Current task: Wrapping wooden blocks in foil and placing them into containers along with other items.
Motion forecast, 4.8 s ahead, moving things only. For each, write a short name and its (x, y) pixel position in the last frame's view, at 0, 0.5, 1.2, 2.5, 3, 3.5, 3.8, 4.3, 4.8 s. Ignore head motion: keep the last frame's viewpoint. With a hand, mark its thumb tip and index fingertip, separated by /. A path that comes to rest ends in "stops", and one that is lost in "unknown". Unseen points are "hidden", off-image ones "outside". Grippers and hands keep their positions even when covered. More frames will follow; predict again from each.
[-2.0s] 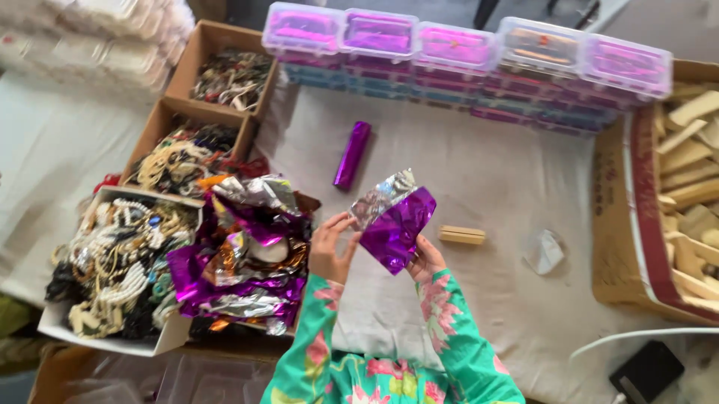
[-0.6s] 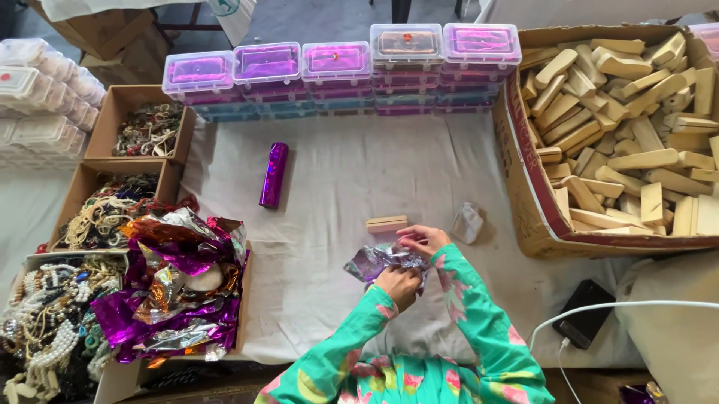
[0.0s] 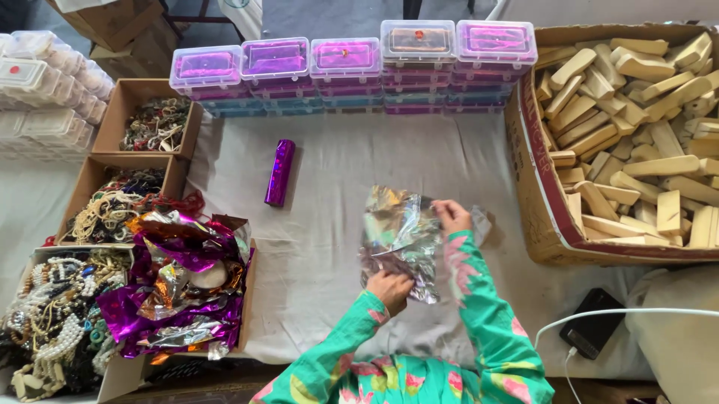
purple and silver foil sheet: (400, 241) (368, 225) (369, 222) (393, 210) stops
small wooden block: (399, 226) (399, 226) (446, 255) (394, 240) (395, 247) (397, 243) (396, 242) (396, 240) (400, 236)
left hand: (403, 297)/(408, 287) (377, 272)/(374, 268) (388, 257)/(390, 246) (395, 282)/(393, 265) (371, 250)/(364, 241) (387, 252)/(387, 235) (385, 255)/(384, 234) (387, 250)/(386, 230) (390, 252)/(393, 232)
right hand: (434, 206)/(429, 206) (419, 235)/(423, 209) (445, 268)/(453, 251) (397, 252)/(398, 232) (403, 261)/(399, 238) (401, 256)/(400, 234) (402, 255)/(402, 233) stops

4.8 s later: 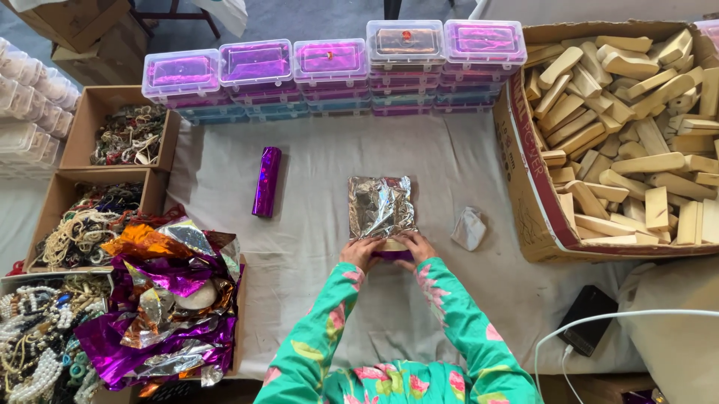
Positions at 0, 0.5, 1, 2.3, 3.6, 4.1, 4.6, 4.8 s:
left hand: (381, 259)/(383, 238) (385, 257)/(384, 237) (387, 253)/(385, 234) (385, 249)/(382, 229) (381, 240)/(382, 218) (380, 248)/(378, 219) (389, 244)/(380, 219) (374, 210)/(370, 191)
right hand: (394, 265)/(394, 236) (395, 255)/(393, 237) (395, 249)/(394, 233) (396, 246)/(389, 226) (394, 238)/(390, 219) (394, 246)/(390, 220) stops

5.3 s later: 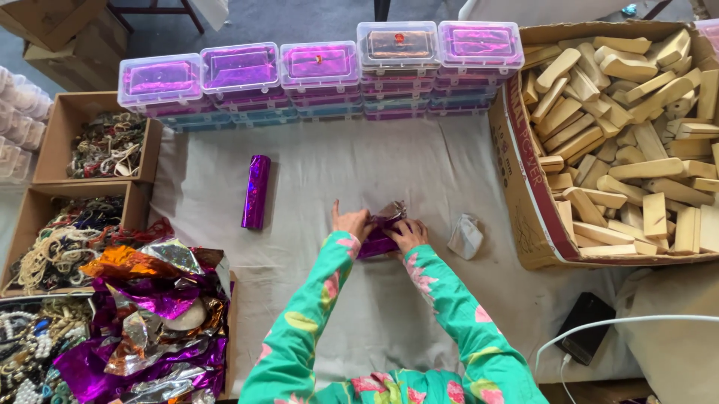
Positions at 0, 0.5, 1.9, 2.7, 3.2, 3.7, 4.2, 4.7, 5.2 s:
left hand: (375, 225)/(369, 219) (380, 249)/(379, 223) (378, 246)/(380, 237) (374, 245)/(376, 237) (371, 236)/(376, 232) (367, 239)/(371, 224) (371, 241)/(373, 222) stops
right hand: (389, 257)/(383, 230) (391, 256)/(388, 229) (389, 246)/(384, 232) (390, 243)/(387, 231) (389, 236)/(387, 229) (392, 238)/(391, 230) (415, 231)/(414, 207) (414, 224)/(419, 213) (397, 233)/(407, 213)

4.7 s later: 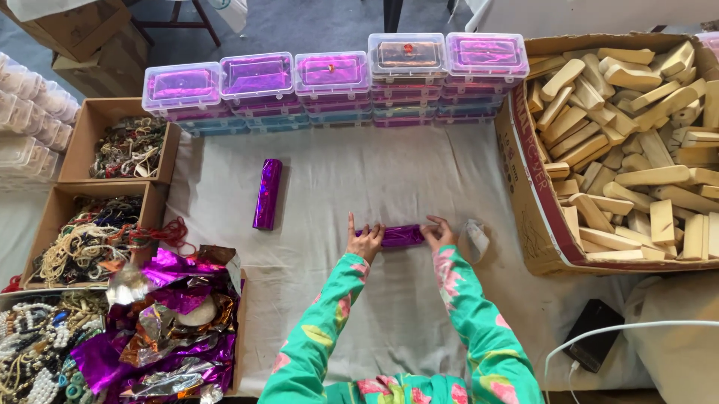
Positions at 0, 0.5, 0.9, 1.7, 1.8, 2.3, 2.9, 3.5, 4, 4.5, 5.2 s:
purple and silver foil sheet: (394, 236) (391, 238) (389, 239) (390, 237) (387, 235) (302, 187) (289, 186) (286, 190) (280, 201) stops
small white cloth: (475, 240) (475, 240) (475, 240) (475, 240) (475, 240) (475, 240) (475, 240) (475, 240) (475, 240) (445, 259) (405, 283)
left hand: (381, 245)/(383, 222) (380, 245)/(383, 223) (379, 245)/(380, 223) (385, 237)/(387, 225) (382, 236)/(384, 225) (307, 208)/(294, 197) (292, 199)/(282, 194) (281, 200)/(273, 198) (412, 355)/(417, 344) (390, 332)/(389, 316) (392, 293)/(379, 278)
right hand: (424, 225)/(429, 214) (408, 232)/(418, 213) (401, 247)/(395, 229) (404, 243)/(396, 226) (402, 245)/(398, 220) (398, 254)/(407, 233) (397, 255)/(404, 233) (399, 255)/(407, 234) (412, 257)/(416, 237) (454, 259)/(452, 254) (418, 287)/(419, 285)

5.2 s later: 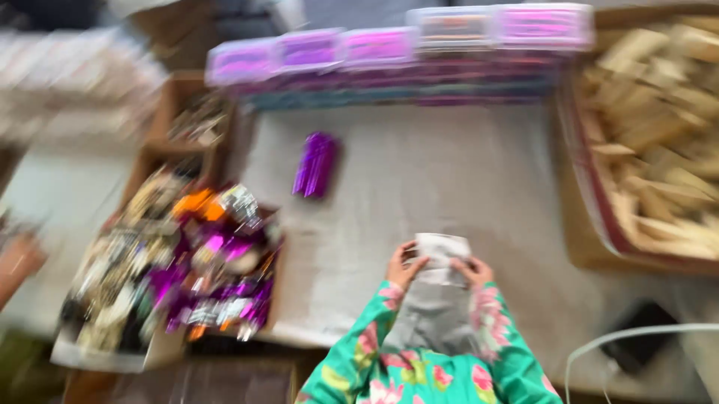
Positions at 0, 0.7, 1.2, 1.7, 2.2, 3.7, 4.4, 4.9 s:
small white cloth: (442, 256) (448, 249) (455, 262) (448, 260) (447, 258) (444, 225) (493, 264) (505, 264)
clear plastic box with hinged lid: hidden hidden hidden hidden (203, 293) (435, 217) (450, 219) (455, 209)
left hand: (425, 258)/(416, 243) (245, 347)/(228, 349) (289, 288)/(263, 286) (335, 252)/(314, 240) (339, 262)/(321, 252) (413, 245)/(409, 209) (450, 246)/(456, 219) (486, 246)/(484, 221)
right hand: (454, 262)/(455, 262) (454, 249)/(456, 241) (463, 260)/(469, 260) (459, 260)/(461, 254) (456, 256)/(457, 249) (441, 242)/(443, 233) (506, 260)/(506, 260) (511, 264)/(515, 259)

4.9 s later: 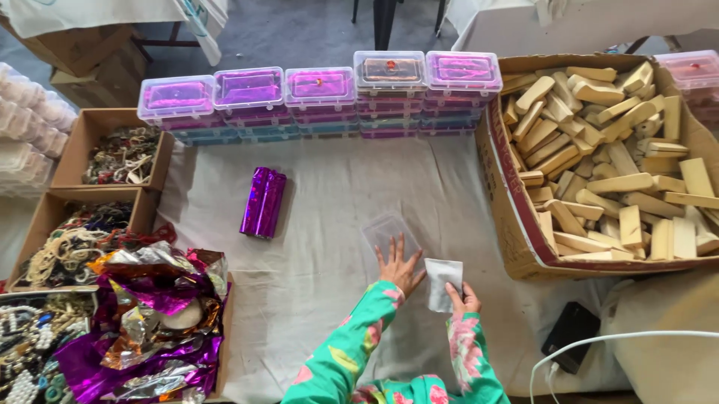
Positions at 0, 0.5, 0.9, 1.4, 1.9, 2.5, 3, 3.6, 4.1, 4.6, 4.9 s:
small white cloth: (444, 284) (445, 281) (431, 273) (429, 269) (395, 266) (394, 270) (383, 266) (383, 261) (384, 258) (380, 256) (392, 239)
clear plastic box with hinged lid: (392, 241) (365, 248) (378, 244) (390, 242) (392, 236) (393, 243) stops
left hand: (425, 273)/(420, 249) (360, 287)/(372, 252) (376, 280)/(349, 246) (387, 274)/(385, 250) (371, 226)/(360, 207) (356, 235)/(345, 218) (371, 276)/(362, 257) (374, 277)/(359, 251) (372, 272)/(358, 250) (370, 272)/(357, 250) (364, 271)/(357, 251)
right hand: (449, 284)/(451, 279) (449, 282)/(452, 275) (438, 273)/(439, 268) (433, 272)/(435, 267) (398, 280)/(387, 266) (398, 283)/(388, 269) (392, 268)/(386, 256) (391, 250)/(394, 240) (400, 266)/(389, 261) (379, 267)/(383, 262) (381, 263)/(391, 241)

